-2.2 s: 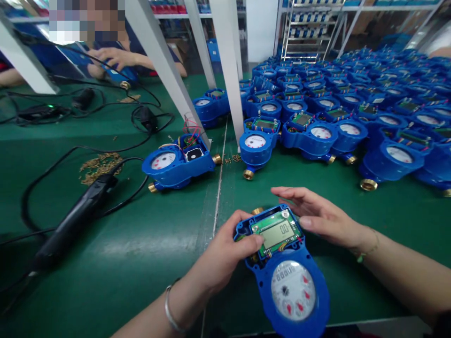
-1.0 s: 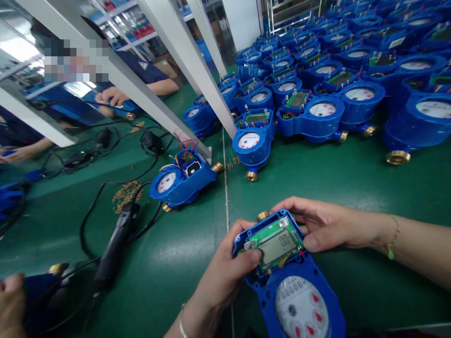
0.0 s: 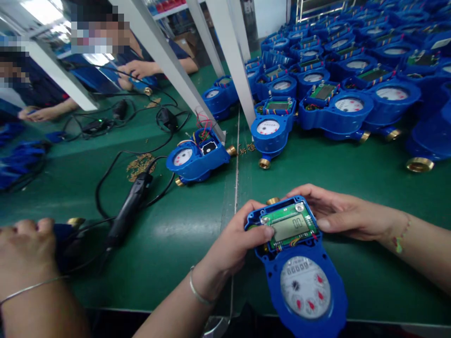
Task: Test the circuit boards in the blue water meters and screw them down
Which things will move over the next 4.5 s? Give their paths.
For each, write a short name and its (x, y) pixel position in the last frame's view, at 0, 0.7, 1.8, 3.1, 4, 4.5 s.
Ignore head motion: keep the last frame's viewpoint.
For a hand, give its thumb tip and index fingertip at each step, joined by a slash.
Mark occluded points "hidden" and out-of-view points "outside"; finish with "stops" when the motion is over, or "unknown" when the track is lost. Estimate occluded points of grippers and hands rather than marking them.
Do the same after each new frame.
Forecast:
green LCD circuit board in blue tray: (288, 226) (289, 227) (287, 226) (286, 228) (276, 226) (277, 229)
left hand: (275, 231)/(267, 217) (276, 236)/(266, 222) (268, 230)/(257, 198) (297, 249)/(278, 204) (290, 251)/(253, 217) (295, 254)/(256, 223)
right hand: (320, 229)/(289, 202) (311, 227)/(291, 204) (306, 243)/(281, 201) (305, 253)/(282, 205) (296, 247)/(275, 204) (296, 232)/(299, 203)

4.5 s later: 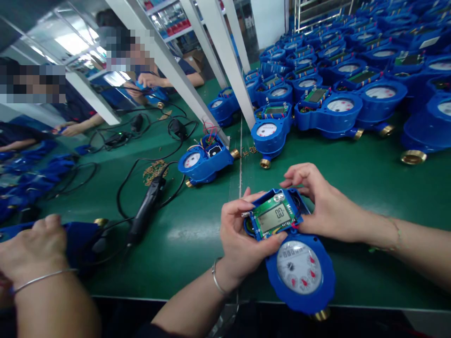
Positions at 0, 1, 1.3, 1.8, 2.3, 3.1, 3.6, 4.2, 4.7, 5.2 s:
blue water meter: (290, 244) (284, 257) (283, 258) (284, 257) (284, 256) (284, 257) (281, 259) (276, 262) stops
green LCD circuit board in blue tray: (273, 216) (279, 223) (279, 223) (278, 221) (278, 220) (278, 220) (276, 224) (271, 226) (277, 224) (276, 225)
left hand: (288, 237)/(253, 210) (296, 252)/(258, 219) (293, 247)/(260, 220) (292, 245)/(257, 223) (291, 244)/(253, 222) (292, 247)/(253, 220) (295, 252)/(256, 223) (292, 249)/(255, 224) stops
right hand: (291, 220)/(292, 193) (288, 240)/(279, 232) (287, 238)/(276, 226) (284, 236)/(295, 203) (293, 239)/(286, 237) (292, 239)/(277, 232) (288, 240)/(264, 217) (313, 239)/(293, 251) (307, 235)/(290, 244) (310, 234)/(289, 245)

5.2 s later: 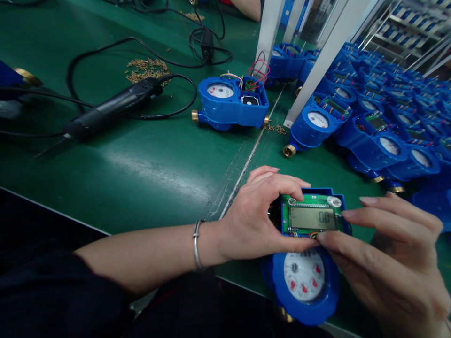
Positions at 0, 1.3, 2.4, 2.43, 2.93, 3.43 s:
blue water meter: (303, 258) (304, 259) (309, 238) (310, 239) (314, 237) (312, 236)
green LCD circuit board in blue tray: (311, 216) (313, 219) (301, 206) stops
left hand: (322, 248)/(305, 205) (316, 243)/(304, 209) (296, 228)/(292, 190) stops
right hand: (341, 242)/(322, 244) (337, 239)/(324, 234) (328, 228)/(312, 218) (327, 228)/(311, 220) (332, 225)/(328, 207) (331, 220)/(326, 206)

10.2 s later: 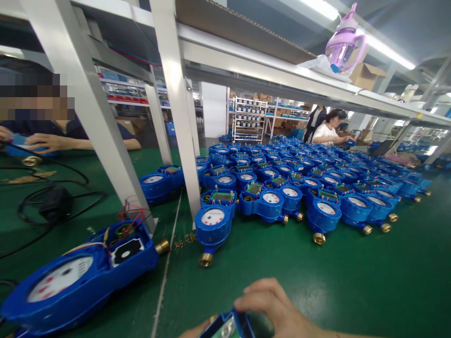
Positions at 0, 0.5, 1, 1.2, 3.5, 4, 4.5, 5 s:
blue water meter: (243, 327) outside outside outside hidden hidden outside outside

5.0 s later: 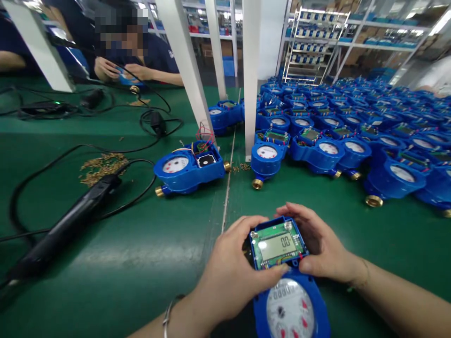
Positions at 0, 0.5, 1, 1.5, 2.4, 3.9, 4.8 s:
left hand: (281, 269)/(272, 227) (283, 267)/(273, 227) (284, 268)/(273, 226) (285, 269)/(274, 226) (284, 267)/(273, 226) (287, 267)/(275, 225) (292, 277)/(276, 231)
right hand: (304, 273)/(287, 211) (300, 269)/(291, 220) (308, 263)/(310, 253) (309, 261)/(306, 245) (310, 248)/(305, 242) (305, 248)/(295, 201) (301, 276)/(284, 225)

